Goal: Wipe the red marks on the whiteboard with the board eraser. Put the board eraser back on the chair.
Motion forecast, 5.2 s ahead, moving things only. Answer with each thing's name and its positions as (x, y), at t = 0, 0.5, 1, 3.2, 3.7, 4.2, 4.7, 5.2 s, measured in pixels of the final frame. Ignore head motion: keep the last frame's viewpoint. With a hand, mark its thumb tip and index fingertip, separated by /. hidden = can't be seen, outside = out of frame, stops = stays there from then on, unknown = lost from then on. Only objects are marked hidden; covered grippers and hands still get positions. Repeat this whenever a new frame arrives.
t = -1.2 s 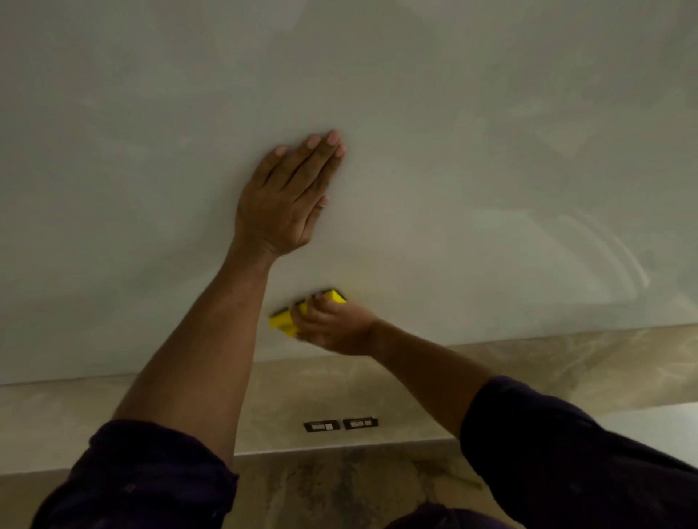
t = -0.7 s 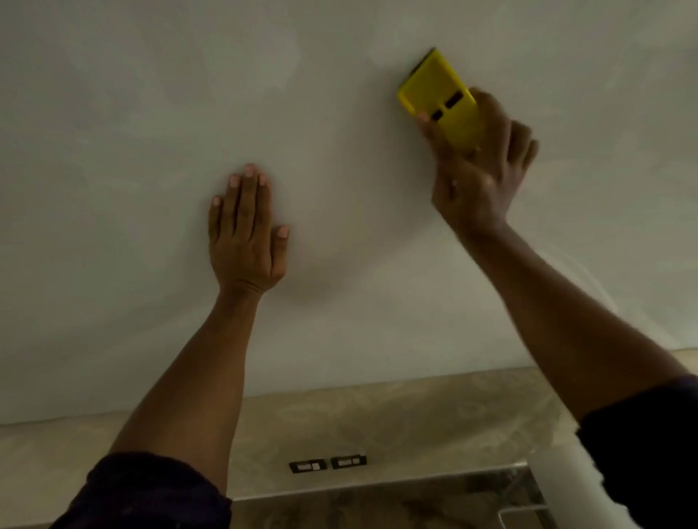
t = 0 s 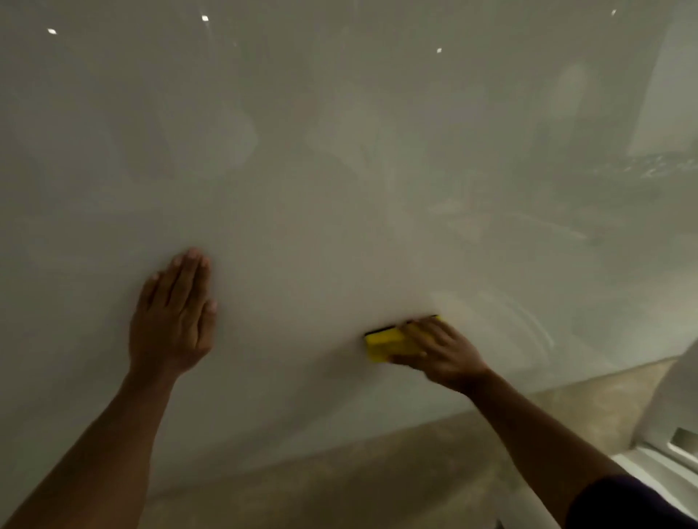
yellow board eraser: (404, 339) (331, 29) (255, 365) (360, 371) (537, 422) outside outside outside
left hand: (204, 298)/(190, 257) (203, 278)/(198, 238) (177, 287)/(170, 245) (317, 316)/(300, 271) (504, 444)/(503, 408) outside outside outside
right hand: (416, 331)/(396, 325) (340, 90)/(315, 36) (264, 378)/(255, 379) (377, 378)/(360, 355) (535, 432)/(547, 389) outside outside outside

